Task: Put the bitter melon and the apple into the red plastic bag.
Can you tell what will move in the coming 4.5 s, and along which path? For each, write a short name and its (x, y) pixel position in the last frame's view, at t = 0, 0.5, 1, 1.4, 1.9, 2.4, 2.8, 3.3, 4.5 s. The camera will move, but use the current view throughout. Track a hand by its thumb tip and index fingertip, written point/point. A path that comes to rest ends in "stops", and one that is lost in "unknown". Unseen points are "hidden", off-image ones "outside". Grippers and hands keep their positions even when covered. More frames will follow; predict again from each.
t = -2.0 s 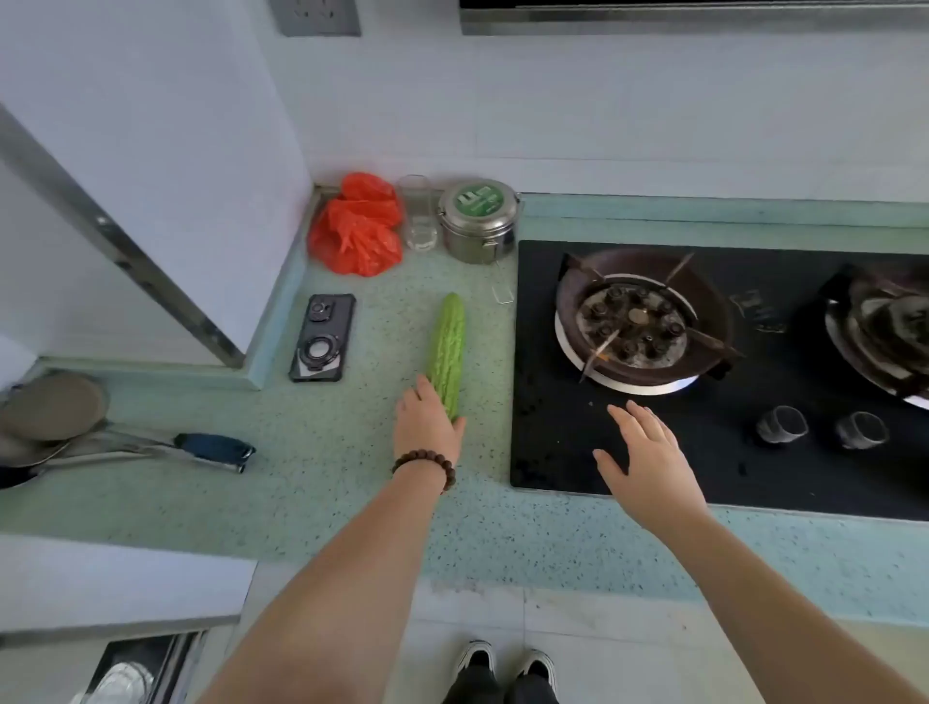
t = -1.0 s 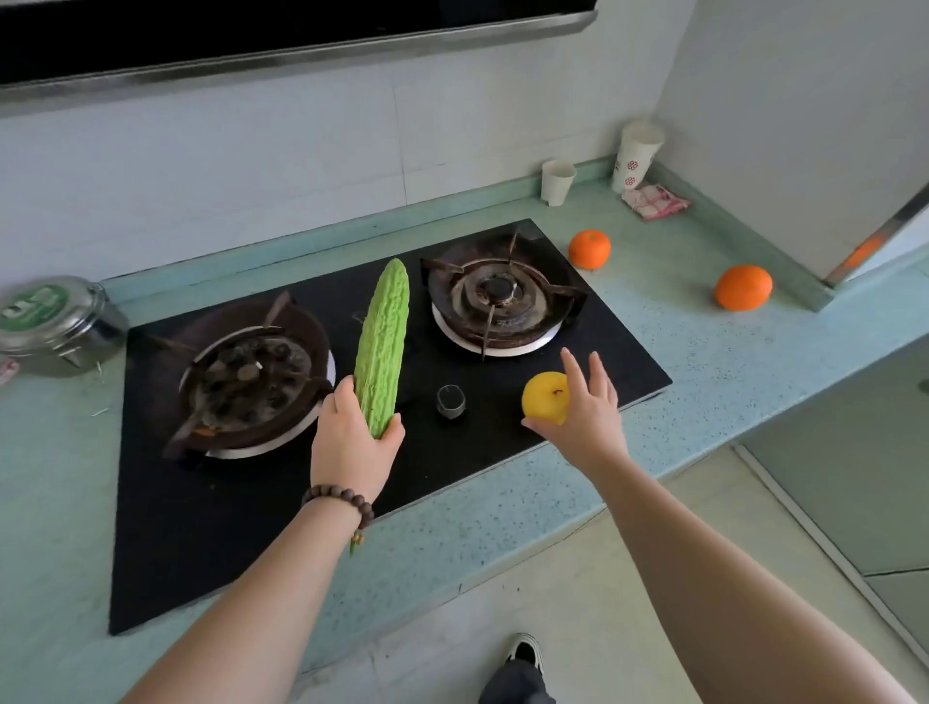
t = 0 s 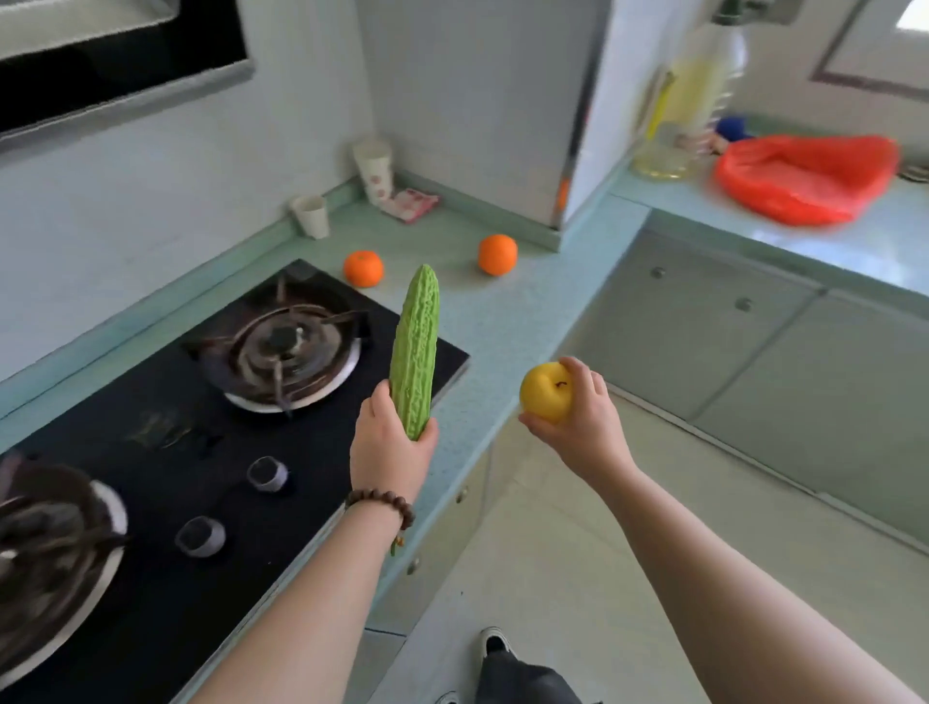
green bitter melon: (414, 356) (589, 355) (706, 303) (751, 238) (762, 200) (774, 164) (757, 168) (744, 191) (722, 200)
yellow apple: (547, 392) (754, 457) (876, 378) outside (917, 224) (900, 156) (879, 137) (833, 134) (826, 121)
left hand: (432, 417)/(389, 382) (603, 415)/(568, 371) (734, 346)/(701, 305) (801, 266)/(764, 233) (812, 210)/(782, 187) (818, 154)/(800, 146) (806, 148)/(786, 138) (784, 166)/(766, 155) (785, 140)/(760, 125)
right hand: (521, 417)/(559, 359) (710, 467)/(779, 425) (833, 387)/(899, 353) (897, 305)/outside (882, 238)/(926, 209) (871, 173)/(906, 148) (849, 158)/(875, 135) (804, 159)/(824, 139) (806, 139)/(817, 126)

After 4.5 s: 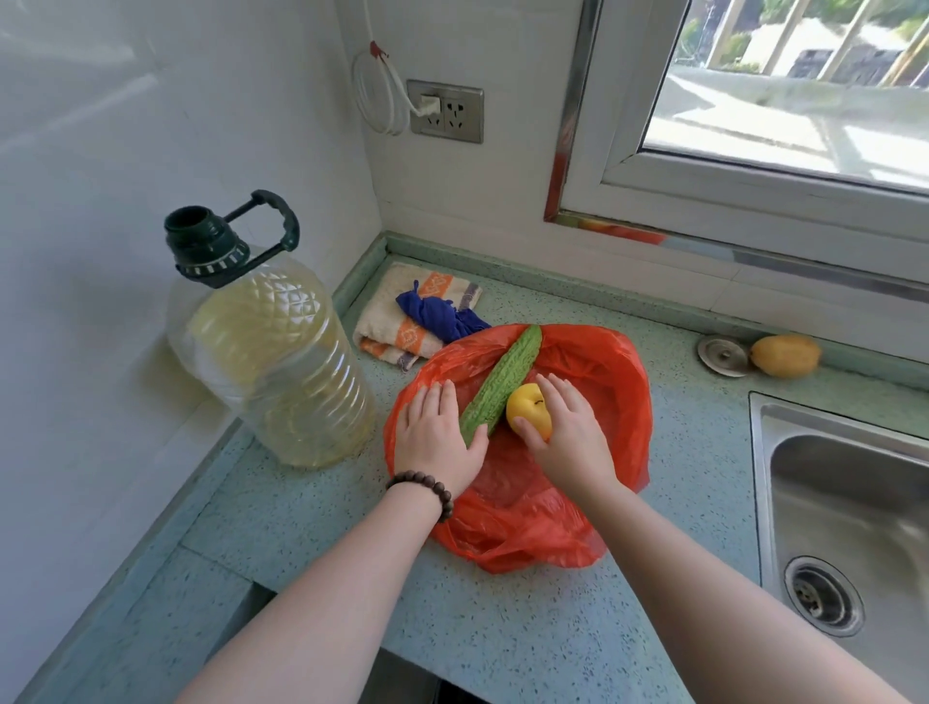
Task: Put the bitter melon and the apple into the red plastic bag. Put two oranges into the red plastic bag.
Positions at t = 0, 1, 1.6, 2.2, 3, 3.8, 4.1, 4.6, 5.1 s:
left hand: (482, 418)/(445, 373) outside outside unknown
right hand: (518, 414)/(542, 370) outside outside outside outside outside outside outside outside

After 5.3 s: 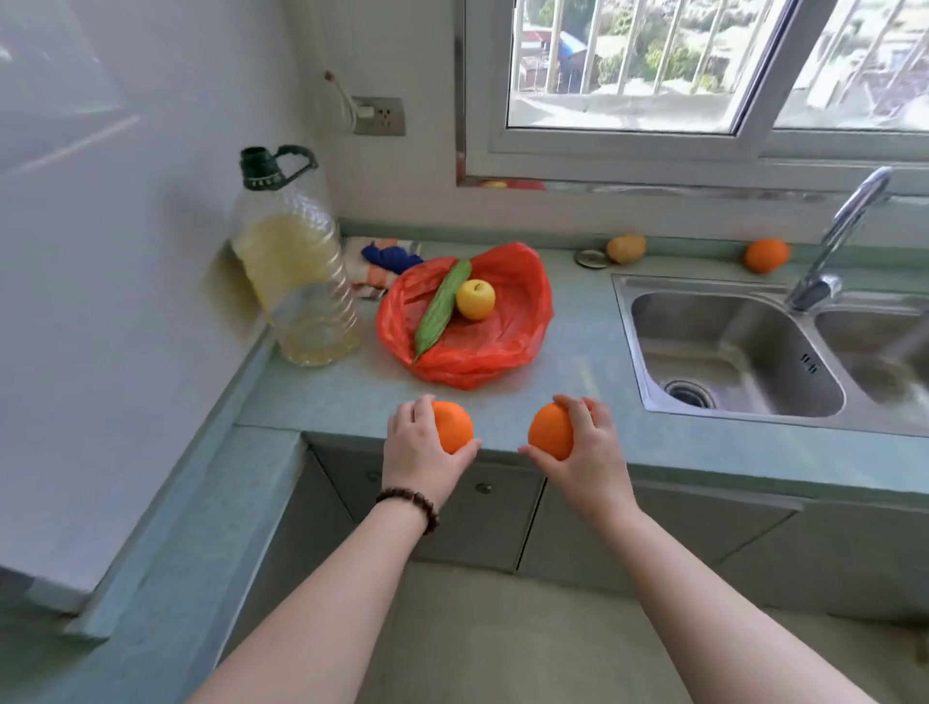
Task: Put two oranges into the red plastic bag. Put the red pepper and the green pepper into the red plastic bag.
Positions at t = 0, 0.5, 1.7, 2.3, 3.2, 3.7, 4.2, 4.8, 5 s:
small round orange: (447, 427) (454, 348) (454, 325) stops
large oval orange: (555, 431) (540, 351) (488, 320) (494, 326) stops
left hand: (479, 438)/(430, 395) (481, 350)/(437, 321) (474, 332)/(449, 293) (516, 291)/(500, 272) (838, 357)/(809, 325) outside outside outside outside
right hand: (521, 448)/(553, 396) (514, 355)/(540, 324) (475, 329)/(489, 295) (542, 290)/(557, 274) (899, 375)/(910, 361) outside outside outside outside

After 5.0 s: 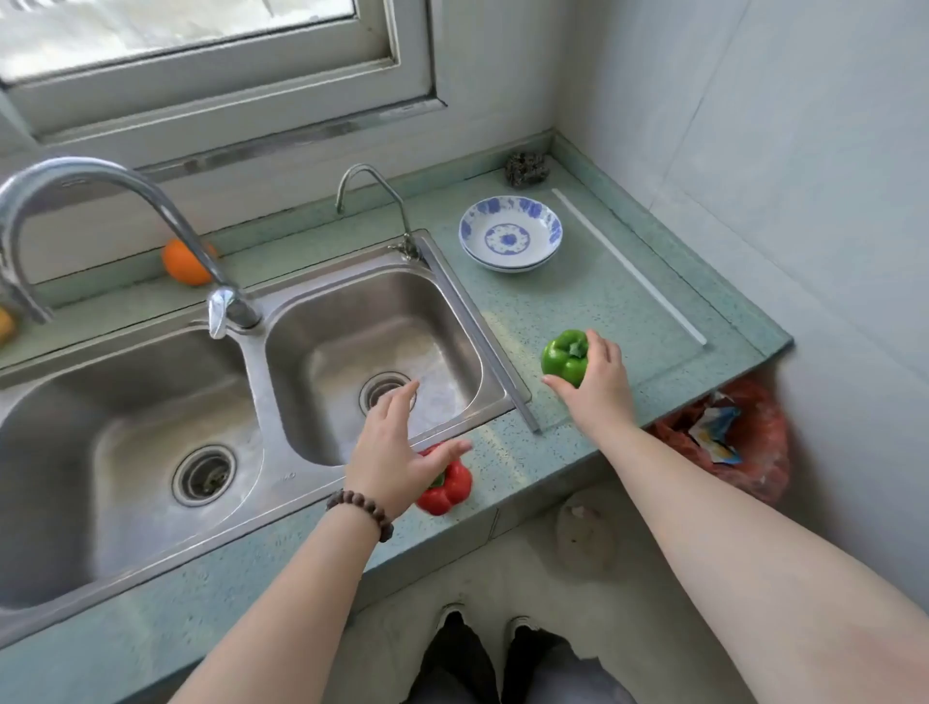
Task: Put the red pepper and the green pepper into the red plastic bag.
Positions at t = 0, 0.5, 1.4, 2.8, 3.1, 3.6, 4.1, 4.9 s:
red bell pepper: (444, 482) (440, 466) outside outside outside outside outside outside
green bell pepper: (568, 359) (544, 369) (107, 614) outside outside outside outside outside
left hand: (472, 442)/(420, 379) (480, 494)/(433, 435) outside outside outside outside outside outside
right hand: (543, 375)/(587, 328) (523, 393)/(551, 332) (109, 685)/(83, 569) outside outside outside outside outside

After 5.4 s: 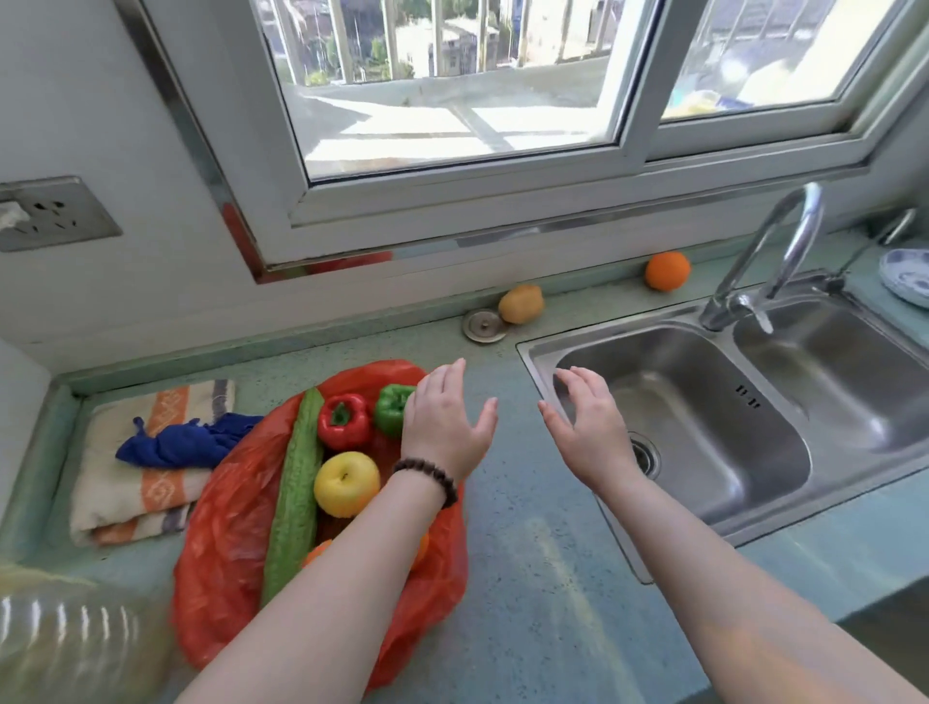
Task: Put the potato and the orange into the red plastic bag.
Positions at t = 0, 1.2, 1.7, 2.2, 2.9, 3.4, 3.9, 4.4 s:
orange: (668, 270) (668, 270) (668, 270) (668, 267) (606, 338) (502, 400) (388, 460) (393, 465)
yellow-brown potato: (521, 303) (521, 303) (521, 303) (536, 304) (526, 366) (400, 462) (241, 521) (239, 512)
left hand: (492, 397)/(457, 359) (622, 336)/(583, 309) (560, 306)/(513, 273) (557, 312)/(523, 286) (557, 367)/(503, 355) (435, 455)/(360, 448) (280, 517)/(194, 507) (269, 513)/(208, 498)
right hand: (542, 402)/(558, 371) (669, 321)/(667, 302) (637, 286)/(664, 253) (652, 276)/(671, 251) (595, 353)/(597, 312) (488, 425)/(488, 370) (374, 486)/(378, 423) (387, 486)/(397, 429)

